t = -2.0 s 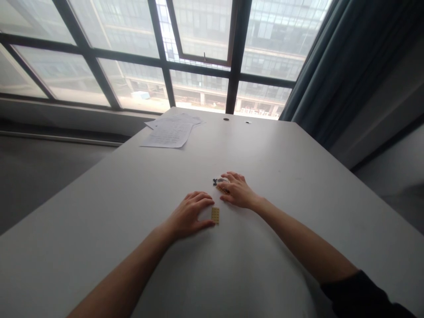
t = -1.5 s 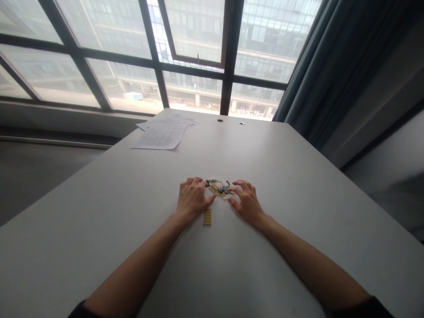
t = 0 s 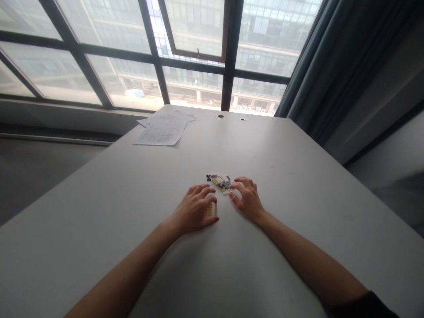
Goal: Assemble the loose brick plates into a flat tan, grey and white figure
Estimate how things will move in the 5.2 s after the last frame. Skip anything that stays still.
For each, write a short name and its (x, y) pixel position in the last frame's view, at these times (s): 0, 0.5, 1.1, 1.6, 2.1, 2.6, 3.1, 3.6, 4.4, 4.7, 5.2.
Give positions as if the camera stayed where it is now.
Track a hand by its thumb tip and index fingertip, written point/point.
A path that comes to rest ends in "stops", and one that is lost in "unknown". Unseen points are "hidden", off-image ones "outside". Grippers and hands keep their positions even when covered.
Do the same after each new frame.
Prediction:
small tan brick: hidden hidden hidden hidden hidden hidden hidden hidden (218, 184) (212, 194) (212, 198)
small dark grey piece: hidden hidden hidden hidden hidden (222, 186) (218, 186) (217, 194) stops
left hand: (217, 218)/(217, 205) (215, 218)/(215, 205) (213, 219)/(213, 205) (205, 221)/(206, 203) (206, 220)/(206, 205) (206, 214)/(206, 196) (206, 214)/(204, 200) (206, 212)/(204, 201) (205, 209)/(203, 200) (208, 201)/(210, 194) (209, 201)/(213, 197)
right hand: (231, 194)/(229, 188) (232, 194)/(229, 188) (232, 194)/(229, 188) (218, 218)/(213, 214) (217, 220)/(211, 218) (226, 196)/(224, 192) (222, 189)/(222, 188) (225, 187)/(227, 187) (219, 186)/(218, 183) (214, 198)/(212, 193) (213, 196)/(209, 199)

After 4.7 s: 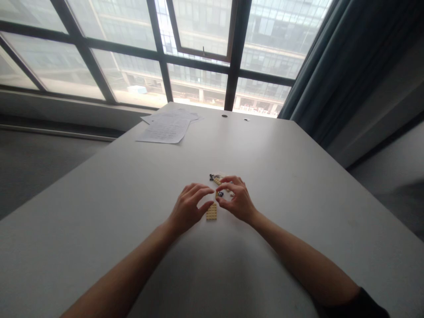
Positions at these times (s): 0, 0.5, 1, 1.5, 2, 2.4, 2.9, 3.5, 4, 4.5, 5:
small tan brick: (216, 194) (216, 198) (206, 197) (197, 196) stops
short tan plate: hidden hidden hidden (228, 186) (227, 190) (232, 194) stops
medium tan plate: hidden hidden (218, 181) (218, 181) (218, 181) (218, 181) (218, 181) (218, 182) (227, 179) (223, 210) (218, 212)
left hand: (212, 200)/(214, 194) (214, 201)/(218, 197) (198, 195)/(199, 199) (193, 194)/(197, 195) (199, 197)/(197, 195) (199, 197)/(200, 193) (200, 197)/(201, 192) (190, 196)/(196, 194) (192, 197)/(197, 195) (209, 224)/(207, 203) (209, 222)/(210, 207)
right hand: (218, 198)/(216, 193) (217, 196)/(213, 199) (232, 190)/(227, 184) (231, 188)/(225, 187) (230, 191)/(225, 188) (234, 196)/(231, 192) (235, 199)/(232, 194) (225, 184)/(214, 178) (228, 184)/(225, 177) (226, 214)/(221, 206) (220, 218)/(216, 208)

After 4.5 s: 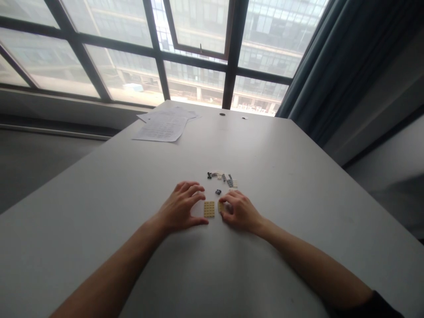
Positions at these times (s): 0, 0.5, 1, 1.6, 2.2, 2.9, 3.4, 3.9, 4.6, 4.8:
grey strip: hidden hidden hidden (224, 179) (224, 179) (222, 183) (233, 200) (224, 209) stops
left hand: (207, 222)/(205, 201) (208, 220)/(208, 205) (208, 222)/(211, 204) (200, 199)/(200, 190) (197, 195)/(201, 190) (197, 195)/(201, 188) (204, 202)/(207, 197) (214, 218)/(219, 213) (212, 215)/(217, 209) (198, 193)/(200, 188)
right hand: (224, 211)/(219, 203) (218, 215)/(215, 206) (219, 217)/(216, 205) (237, 198)/(232, 189) (232, 187)/(228, 179) (224, 187)/(223, 181) (233, 205)/(231, 197) (225, 216)/(223, 205) (225, 215)/(224, 201) (233, 203)/(232, 192)

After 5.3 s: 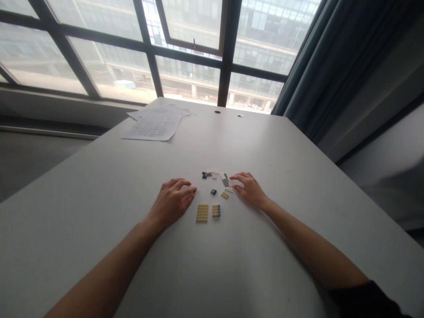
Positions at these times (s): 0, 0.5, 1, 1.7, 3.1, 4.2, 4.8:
smooth white tile: hidden hidden hidden hidden hidden (245, 170) (227, 230)
left hand: (193, 195)/(197, 191) (193, 195)/(197, 183) (193, 196)/(198, 185) (194, 196)/(198, 186) (197, 189)/(197, 182) (219, 164)/(221, 165) (214, 241)/(218, 227)
right hand: (235, 186)/(229, 179) (226, 184)/(221, 180) (224, 186)/(219, 182) (220, 186)/(218, 183) (222, 179)/(221, 173) (249, 168)/(236, 172) (229, 237)/(227, 225)

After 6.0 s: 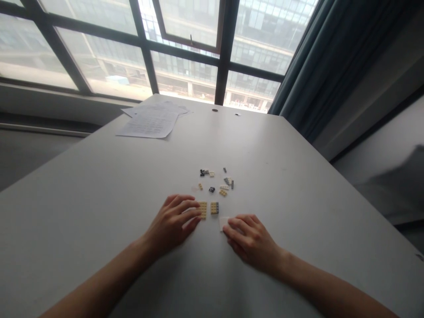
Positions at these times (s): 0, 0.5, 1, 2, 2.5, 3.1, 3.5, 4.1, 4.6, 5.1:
white studded plate: hidden hidden hidden hidden (233, 180) (233, 185) (230, 204) (236, 203) stops
long grey strip: (233, 185) (233, 185) (238, 184) (236, 180) (238, 181) (240, 183) stops
left hand: (198, 217)/(202, 216) (196, 206)/(198, 206) (193, 178)/(193, 179) (191, 184)/(196, 183) (191, 185)/(196, 184) (193, 186)/(197, 185) (194, 186)/(198, 184) (195, 185)/(196, 181) (210, 187)/(213, 184) (224, 185)/(225, 188)
right hand: (230, 239)/(222, 230) (235, 205)/(231, 192) (238, 188)/(237, 186) (237, 182)/(231, 176) (234, 184)/(229, 175) (233, 190)/(231, 184) (232, 209)/(229, 202) (234, 210)/(232, 198) (238, 202)/(234, 195) (237, 201)/(234, 196)

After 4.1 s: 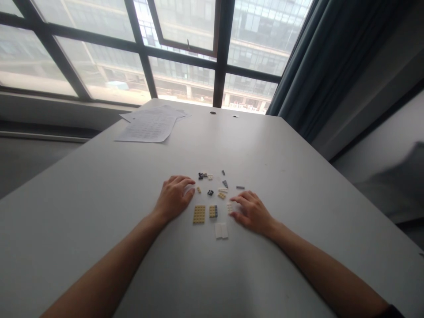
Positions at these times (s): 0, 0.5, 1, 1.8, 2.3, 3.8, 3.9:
grey wedge plate: (225, 184) (225, 184) (225, 184) (226, 184) (228, 184) (223, 208) (224, 210)
left hand: (194, 188)/(195, 184) (209, 190)/(211, 187) (222, 188)/(223, 190) (223, 184)/(224, 185) (215, 184)/(217, 182) (213, 217)/(215, 204) (214, 218)/(215, 205)
right hand: (233, 212)/(231, 201) (236, 205)/(233, 197) (236, 204)/(233, 198) (230, 181)/(229, 183) (229, 184)/(228, 183) (232, 212)/(221, 202) (230, 212)/(220, 206)

